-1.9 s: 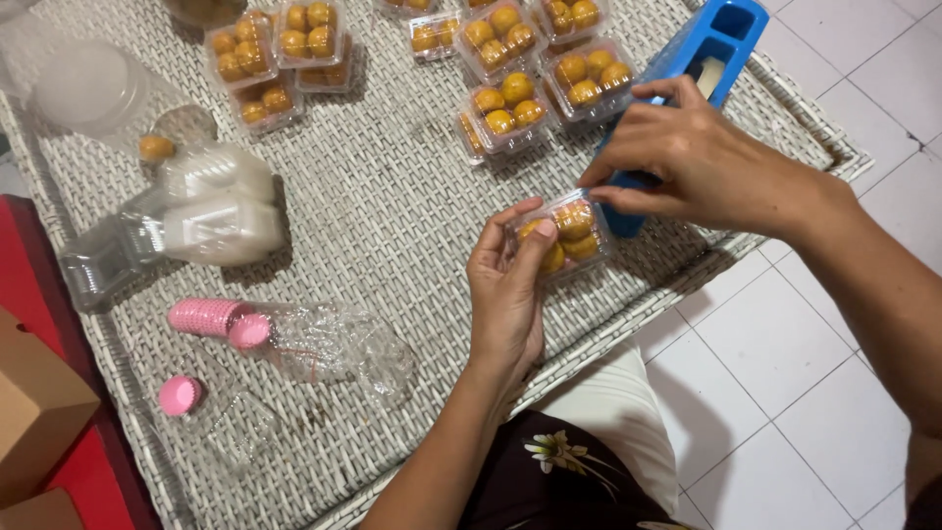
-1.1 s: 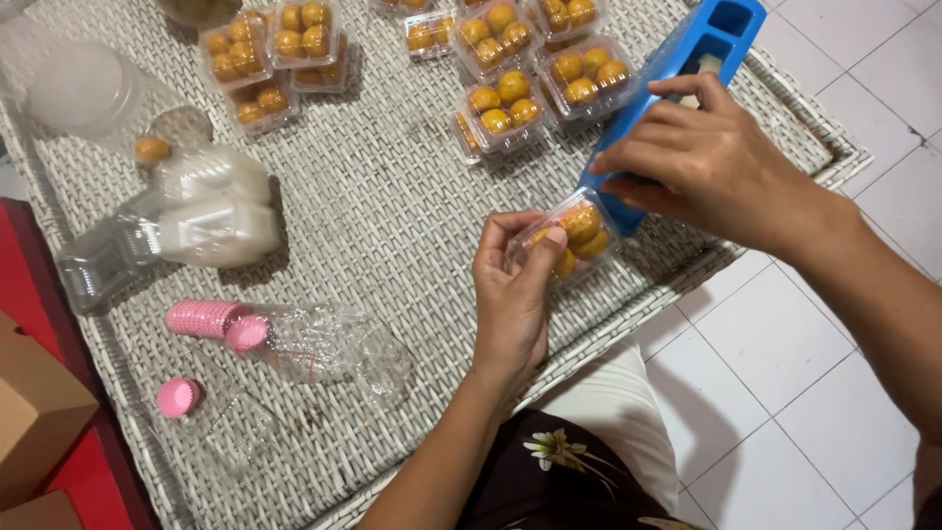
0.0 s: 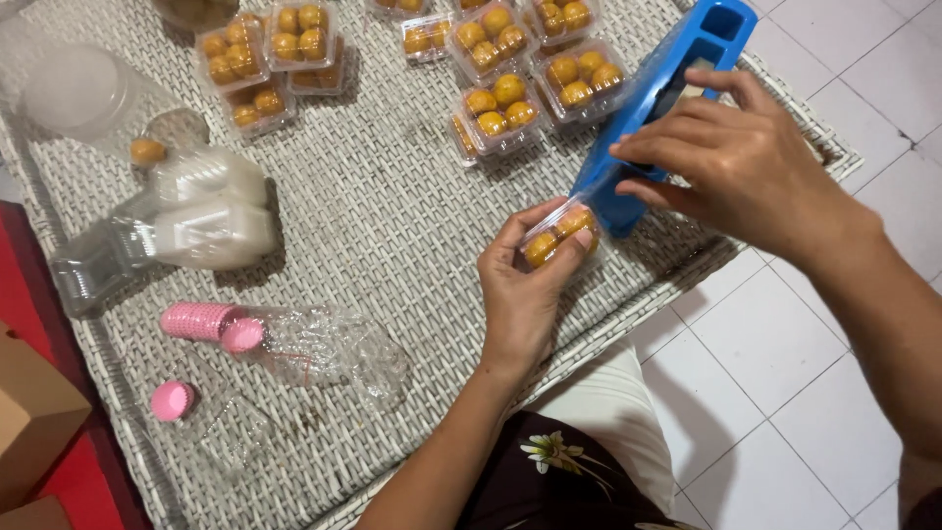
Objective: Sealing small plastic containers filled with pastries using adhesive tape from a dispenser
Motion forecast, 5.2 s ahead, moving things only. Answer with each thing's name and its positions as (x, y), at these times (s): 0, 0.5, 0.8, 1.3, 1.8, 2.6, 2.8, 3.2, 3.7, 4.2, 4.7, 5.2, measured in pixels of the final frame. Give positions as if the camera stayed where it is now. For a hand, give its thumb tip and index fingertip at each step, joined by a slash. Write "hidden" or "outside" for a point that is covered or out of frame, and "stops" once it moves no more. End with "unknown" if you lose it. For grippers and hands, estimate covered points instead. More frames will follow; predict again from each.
small clear plastic container of four pastries: (559, 236) (569, 239) (571, 234) (516, 283) (503, 285) (519, 288) (518, 287) (527, 289) (525, 288) (523, 285) (527, 278) (531, 280)
strip of clear adhesive tape: (586, 184) (591, 191) (596, 183) (543, 233) (526, 240) (528, 230) (517, 236) (512, 248) (517, 250) (522, 250) (524, 239) (530, 236)
left hand: (587, 234)/(567, 202) (595, 234)/(573, 205) (598, 232)/(576, 199) (541, 282)/(515, 251) (526, 283)/(499, 255) (516, 283)/(499, 253) (520, 284)/(498, 257) (539, 291)/(508, 256) (542, 289)/(514, 256) (543, 288)/(514, 260) (543, 279)/(520, 238) (541, 286)/(518, 246)
right hand: (617, 191)/(619, 152) (601, 178)/(617, 177) (604, 168)/(625, 172) (547, 211)/(570, 226) (551, 218)/(552, 231) (558, 243)/(541, 207) (543, 242)/(529, 219) (527, 254)/(515, 232) (524, 260)/(522, 238) (536, 274)/(528, 252) (540, 260)/(536, 244) (567, 268)/(545, 231)

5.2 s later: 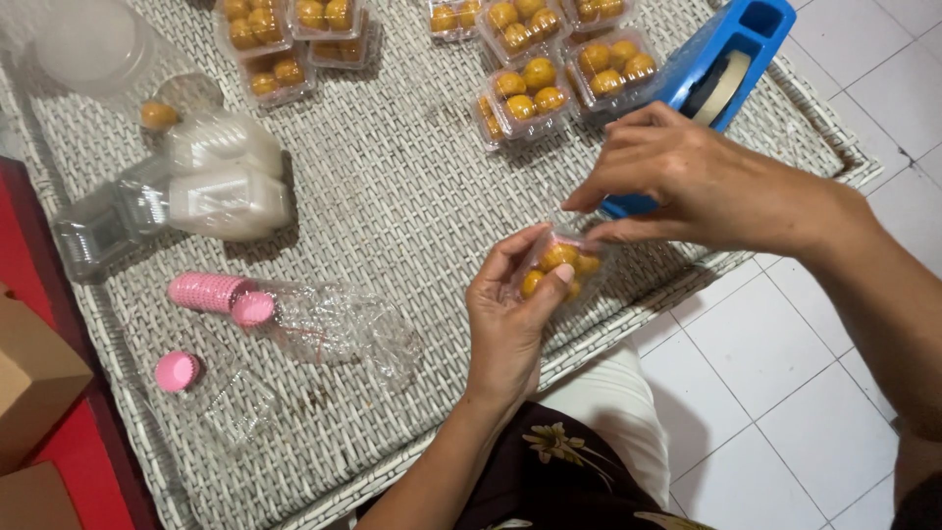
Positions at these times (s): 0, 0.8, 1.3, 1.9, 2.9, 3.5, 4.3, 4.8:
small clear plastic container of four pastries: (558, 266) (558, 236) (569, 231) (567, 222) (574, 222) (599, 237) stops
strip of clear adhesive tape: (561, 221) (568, 195) (574, 193) (569, 184) (581, 187) (596, 197) (597, 203) (616, 193)
left hand: (568, 272)/(545, 231) (560, 236)/(530, 201) (564, 234)/(531, 199) (562, 226)/(526, 191) (567, 224)/(533, 192) (602, 239)/(569, 202) (614, 247)/(591, 214) (617, 242)/(586, 212)
right hand: (597, 255)/(576, 217) (613, 204)/(605, 185) (626, 212)/(613, 193) (622, 188)/(609, 171) (621, 201)/(627, 196) (626, 203)/(633, 203) (651, 223)/(626, 199) (634, 178)/(648, 161)

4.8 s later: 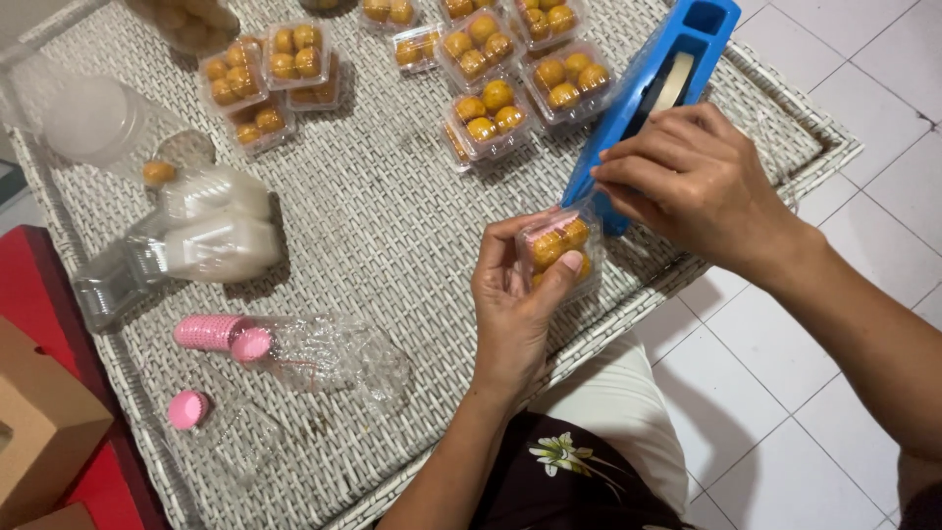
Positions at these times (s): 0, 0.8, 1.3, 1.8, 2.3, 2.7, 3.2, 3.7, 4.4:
small clear plastic container of four pastries: (558, 250) (541, 271) (517, 313) (510, 327) (505, 321) (508, 325) (492, 319) stops
strip of clear adhesive tape: (575, 205) (564, 222) (544, 262) (529, 278) (523, 274) (521, 277) (514, 264) (488, 286) (473, 286)
left hand: (573, 255)/(542, 228) (556, 283)/(524, 251) (530, 328)/(498, 298) (522, 342)/(493, 314) (515, 334)/(486, 307) (515, 329)/(490, 303) (498, 323)/(476, 295) (503, 328)/(479, 296) (498, 320)/(476, 293)
right hand: (592, 189)/(602, 171) (579, 205)/(592, 195) (560, 266)/(567, 256) (547, 265)/(554, 264) (547, 261)/(546, 258) (562, 286)/(536, 264) (560, 292)/(530, 251) (507, 299)/(512, 287) (514, 299)/(473, 281)

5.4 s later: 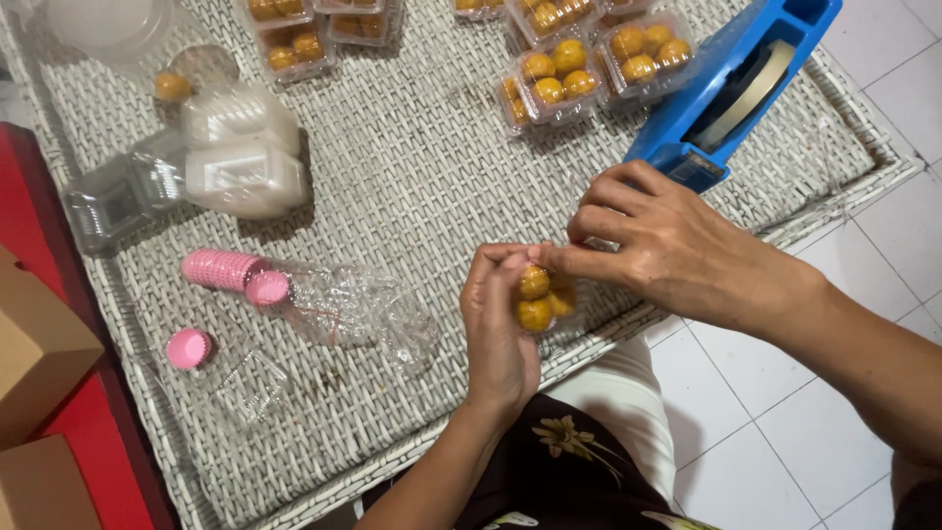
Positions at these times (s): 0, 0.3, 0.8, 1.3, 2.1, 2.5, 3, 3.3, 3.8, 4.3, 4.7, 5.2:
small clear plastic container of four pastries: (542, 291) (540, 291) (538, 288) (540, 286) (546, 266) (547, 265) (549, 259) (547, 256) (548, 259) (544, 266) (547, 266) (554, 278)
strip of clear adhesive tape: (527, 256) (522, 255) (519, 250) (526, 247) (549, 220) (550, 215) (541, 217) (544, 214) (549, 214) (535, 223) (537, 227) (529, 232)
left hand: (521, 259)/(525, 261) (503, 264)/(523, 254) (496, 255)/(523, 260) (508, 247)/(521, 260) (501, 241)/(512, 243) (502, 240)/(511, 241) (496, 232)/(504, 231) (496, 231)/(505, 228) (496, 233)/(503, 232) (497, 242)/(506, 238) (504, 241)/(516, 237) (518, 244)/(516, 233)
right hand: (574, 255)/(543, 250) (578, 247)/(539, 247) (577, 247)/(539, 241) (579, 254)/(540, 243) (599, 227)/(579, 200) (595, 227)/(576, 196) (596, 231)/(578, 206) (607, 210)/(589, 190) (599, 226)/(598, 197) (558, 213)/(557, 207) (558, 234)/(573, 223) (529, 250)/(551, 242)

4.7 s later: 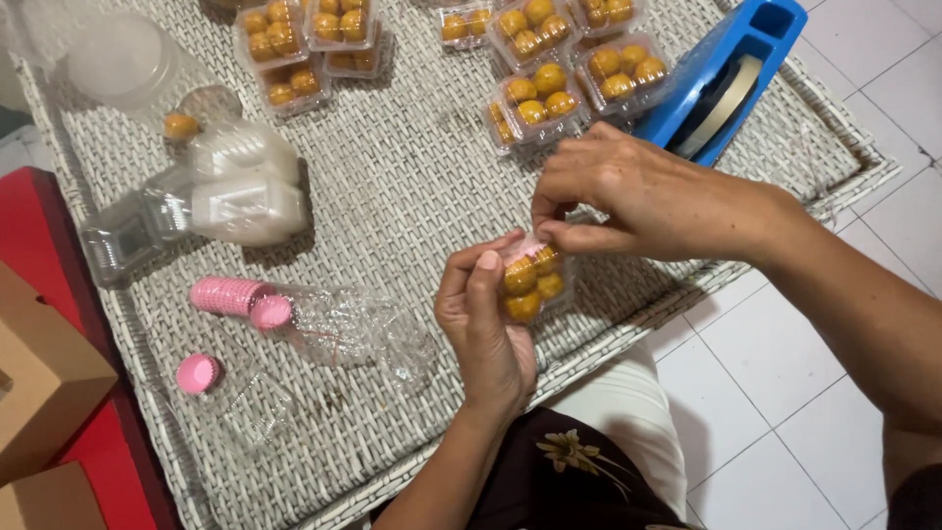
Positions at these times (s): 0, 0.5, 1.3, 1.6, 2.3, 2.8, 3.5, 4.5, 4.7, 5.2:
small clear plastic container of four pastries: (533, 280) (540, 291) (534, 268) (535, 268) (539, 268) (541, 273) (560, 286) (569, 264) stops
strip of clear adhesive tape: (521, 243) (513, 248) (523, 228) (526, 228) (534, 230) (534, 234) (557, 237) (572, 214) stops
left hand: (490, 258)/(502, 254) (503, 260)/(501, 249) (482, 257)/(484, 249) (484, 257)/(488, 250) (479, 249)/(490, 253) (497, 261)/(502, 237) (586, 277)/(571, 229) (588, 251)/(569, 205) (586, 249)/(565, 202) (588, 250)/(566, 218)
right hand: (541, 248)/(557, 238) (514, 266)/(536, 256) (565, 233)/(557, 213) (569, 231)/(565, 214) (578, 232)/(572, 224) (570, 232)/(573, 228) (587, 261)/(570, 232) (605, 228)/(587, 212) stops

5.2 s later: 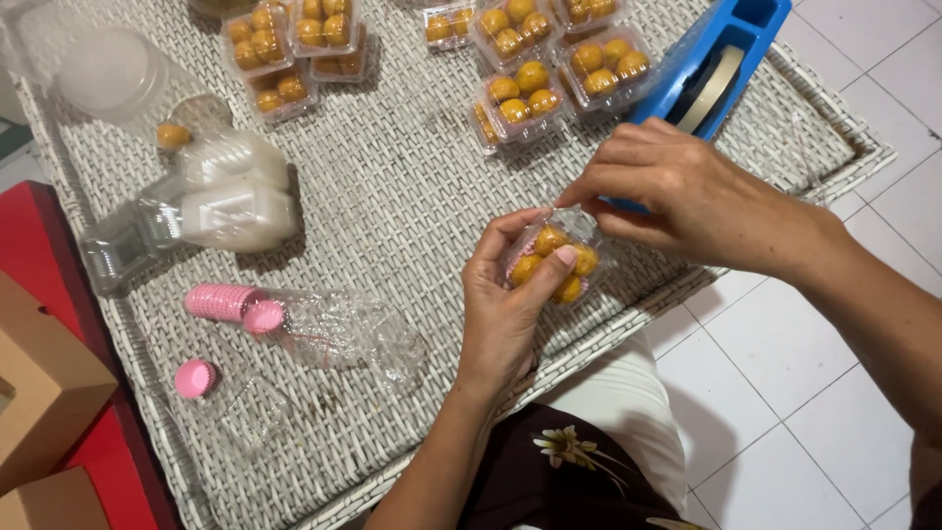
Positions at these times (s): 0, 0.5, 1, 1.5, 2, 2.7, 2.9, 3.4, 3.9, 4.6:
small clear plastic container of four pastries: (553, 262) (554, 260) (557, 258) (560, 257) (561, 253) (572, 258) (572, 255) (574, 251) (564, 245) (562, 236)
strip of clear adhesive tape: (556, 212) (558, 210) (563, 211) (564, 207) (560, 204) (560, 210) (562, 205) (565, 201) (563, 196) (563, 187)
left hand: (570, 249)/(549, 218) (569, 248)/(546, 202) (574, 247)/(551, 217) (574, 242)/(550, 217) (573, 235)/(551, 206) (547, 213)/(551, 217) (550, 207)/(554, 209) (553, 203)/(553, 202) (537, 207)/(538, 205) (527, 200)/(528, 199)
right hand: (586, 220)/(569, 206) (584, 225)/(568, 210) (591, 227)/(576, 214) (593, 223)/(569, 200) (591, 231)/(567, 201) (601, 233)/(575, 210) (592, 216)/(581, 208) (590, 207)/(567, 195) (591, 203)/(589, 186) (585, 179)/(596, 168)

